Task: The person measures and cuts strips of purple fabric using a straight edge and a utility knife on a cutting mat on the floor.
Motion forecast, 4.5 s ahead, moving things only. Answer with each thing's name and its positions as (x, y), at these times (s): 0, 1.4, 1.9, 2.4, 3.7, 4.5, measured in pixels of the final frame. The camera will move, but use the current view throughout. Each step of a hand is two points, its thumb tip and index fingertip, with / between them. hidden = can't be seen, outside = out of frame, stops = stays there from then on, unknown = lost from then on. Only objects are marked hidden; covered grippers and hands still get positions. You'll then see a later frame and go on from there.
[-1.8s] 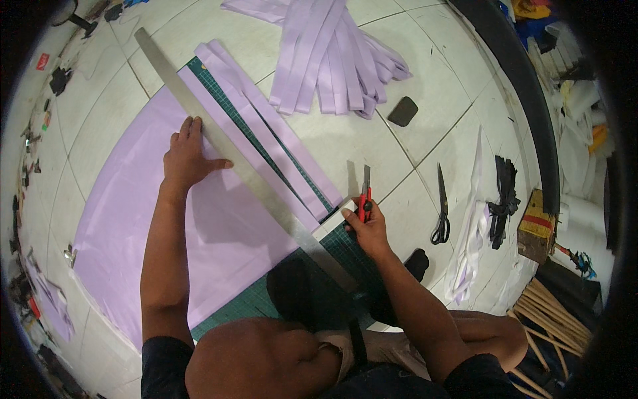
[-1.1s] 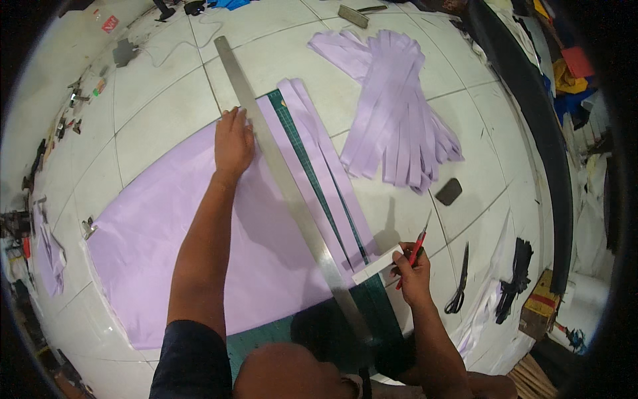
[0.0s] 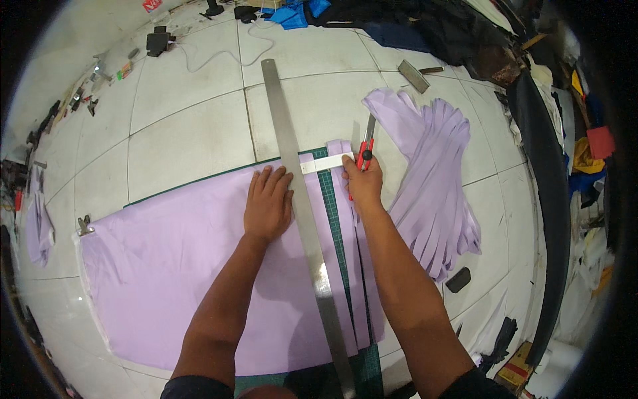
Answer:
long metal ruler: (306, 221) (310, 252) (309, 270) (308, 269) (312, 259) (310, 253)
red utility knife: (366, 152) (422, 317) (399, 335) (398, 339) (421, 325) (324, 259)
white measuring strip: (326, 163) (390, 330) (371, 353) (371, 353) (399, 358) (408, 356)
left hand: (288, 193)/(289, 175) (296, 191)/(286, 169) (284, 225)/(283, 160) (286, 227)/(283, 161) (294, 238)/(294, 215) (307, 282)/(298, 211)
right hand: (344, 158)/(351, 160) (406, 315)/(408, 308) (382, 340)/(386, 332) (380, 341)/(385, 335) (402, 328)/(408, 328) (326, 281)/(332, 274)

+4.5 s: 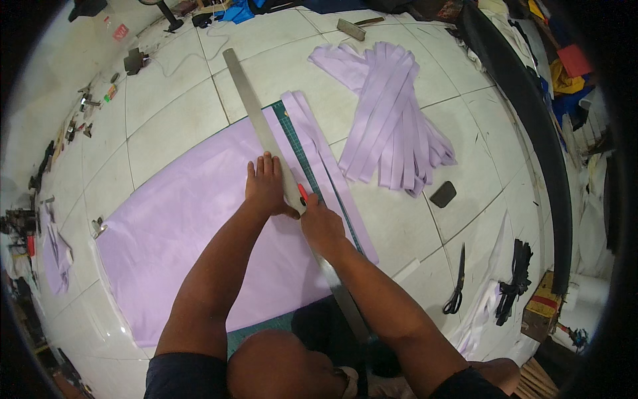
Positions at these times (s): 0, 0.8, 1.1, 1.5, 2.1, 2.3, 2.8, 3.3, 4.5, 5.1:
long metal ruler: (291, 192) (303, 218) (307, 212) (301, 205) (293, 194) (296, 205) (303, 216) (296, 197) (303, 219) (293, 191)
red utility knife: (303, 193) (354, 298) (366, 309) (317, 202) (302, 190) (317, 226) (368, 311) (307, 197) (362, 315) (349, 226)
right hand: (310, 213)/(315, 206) (358, 313)/(363, 310) (369, 327)/(377, 323) (321, 223)/(329, 218) (308, 210)/(312, 206) (325, 245)/(331, 239) (372, 327)/(380, 323) (316, 219)/(320, 214) (368, 328)/(374, 325) (350, 247)/(357, 243)

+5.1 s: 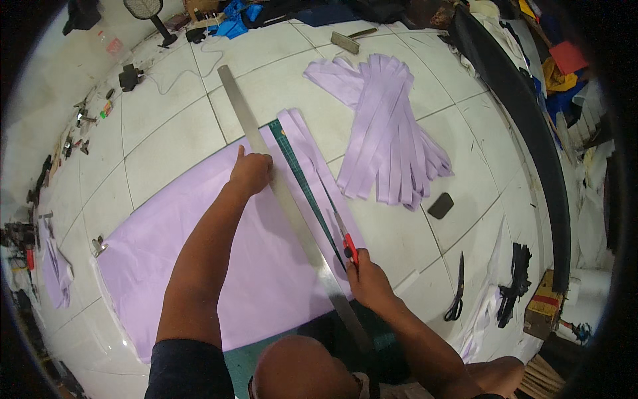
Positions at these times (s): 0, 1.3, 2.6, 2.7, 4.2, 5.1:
long metal ruler: (291, 209) (284, 207) (283, 203) stops
red utility knife: (348, 243) (268, 147) (268, 142) (267, 142) (275, 152) (290, 191)
left hand: (266, 173)/(267, 171) (259, 174)/(263, 127) (262, 174)/(254, 119) (262, 174)/(254, 119) (263, 174)/(254, 119) (260, 174)/(265, 129)
right hand: (349, 264)/(356, 259) (268, 163)/(276, 157) (270, 162)/(279, 156) (270, 161)/(279, 155) (282, 173)/(286, 169) (299, 210)/(303, 203)

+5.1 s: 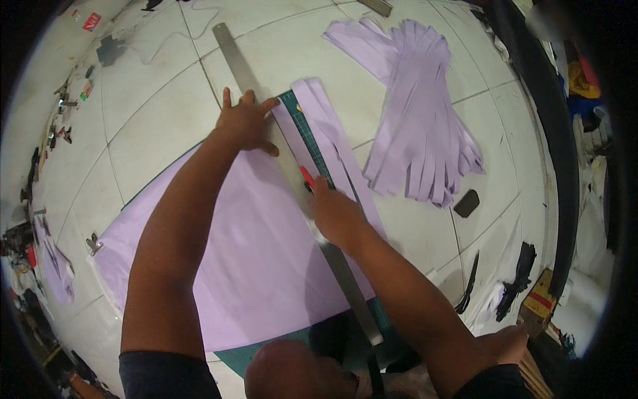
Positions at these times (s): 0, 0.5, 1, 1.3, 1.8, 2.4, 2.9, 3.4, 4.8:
long metal ruler: (296, 183) (307, 204) (305, 212) (305, 212) (305, 212) (305, 212) (305, 212) (305, 212) (313, 217)
red utility knife: (308, 179) (375, 316) (402, 311) (403, 316) (387, 302) (425, 219) (380, 208) (389, 218) (366, 306)
purple fabric strip: (304, 160) (304, 160) (330, 212) (332, 213) (339, 215) stops
left hand: (271, 156)/(276, 100) (267, 150)/(275, 97) (278, 112)/(271, 94) (281, 103)/(273, 94) (261, 121)/(250, 104) (221, 230)/(211, 247) (233, 297)/(220, 282) (234, 251)/(227, 231) (231, 249)/(232, 222)
right hand: (319, 202)/(323, 192) (381, 338)/(388, 330) (398, 327)/(405, 324) (396, 330)/(404, 324) (376, 320)/(386, 311) (409, 240)/(419, 229) (366, 224)/(379, 214) (377, 232)/(394, 219) (358, 322)/(376, 308)

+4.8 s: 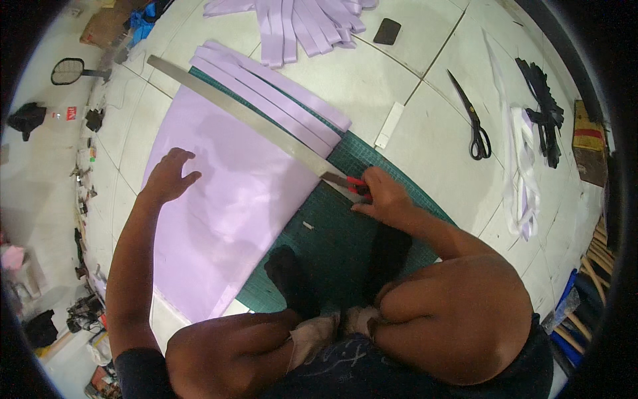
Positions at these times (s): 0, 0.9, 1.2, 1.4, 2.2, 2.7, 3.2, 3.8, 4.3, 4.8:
long metal ruler: (271, 133) (266, 120) (271, 120) (267, 121) (261, 129) (264, 136) (264, 137) (265, 138) (265, 143) (265, 145)
red utility knife: (354, 185) (360, 187) (367, 201) (369, 201) (376, 190) (406, 115) (433, 117) (378, 136) stops
white measuring strip: (390, 126) (390, 126) (390, 126) (390, 126) (390, 126) (388, 134) (404, 154) (346, 156) stops
left hand: (196, 174)/(191, 155) (225, 129)/(214, 112) (227, 127)/(215, 112) (225, 128)/(213, 113) (231, 130)/(214, 107) (230, 127)/(211, 109) (216, 115)/(202, 106) (199, 107)/(184, 99) stops
right hand: (357, 209)/(366, 182) (366, 211)/(372, 188) (367, 217)/(370, 194) (364, 219)/(371, 194) (371, 208)/(384, 191) (397, 130)/(410, 107) (417, 134)/(427, 125) (360, 147)/(372, 139) stops

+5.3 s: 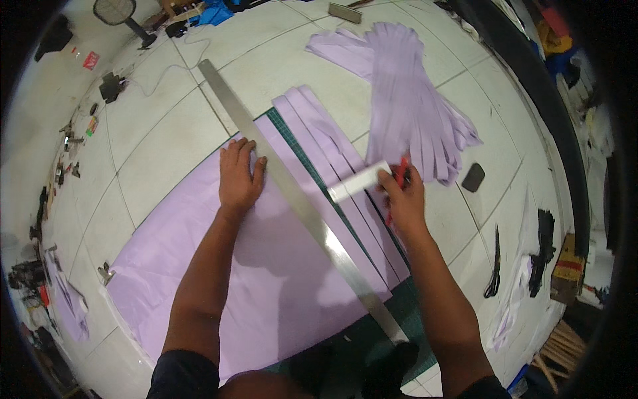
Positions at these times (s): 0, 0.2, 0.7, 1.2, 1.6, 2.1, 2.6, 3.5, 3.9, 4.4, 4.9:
long metal ruler: (299, 202) (295, 192) (285, 174) (287, 176) (286, 174) (286, 175) (298, 195) (314, 226) stops
red utility knife: (402, 174) (344, 109) (319, 100) (320, 100) (320, 100) (318, 100) (323, 91) (430, 271) (427, 272) (426, 271) (441, 269)
white measuring strip: (359, 182) (305, 126) (289, 120) (290, 121) (290, 120) (288, 120) (286, 109) (400, 285) (399, 286) (399, 286) (420, 292)
right hand: (381, 172)/(387, 171) (325, 114)/(335, 115) (303, 107)/(315, 109) (304, 110)/(316, 112) (303, 109)/(314, 110) (302, 109)/(313, 112) (302, 99)/(315, 100) (415, 278)/(420, 273) (413, 278)/(419, 275) (412, 279)/(419, 273) (430, 276)/(436, 268)

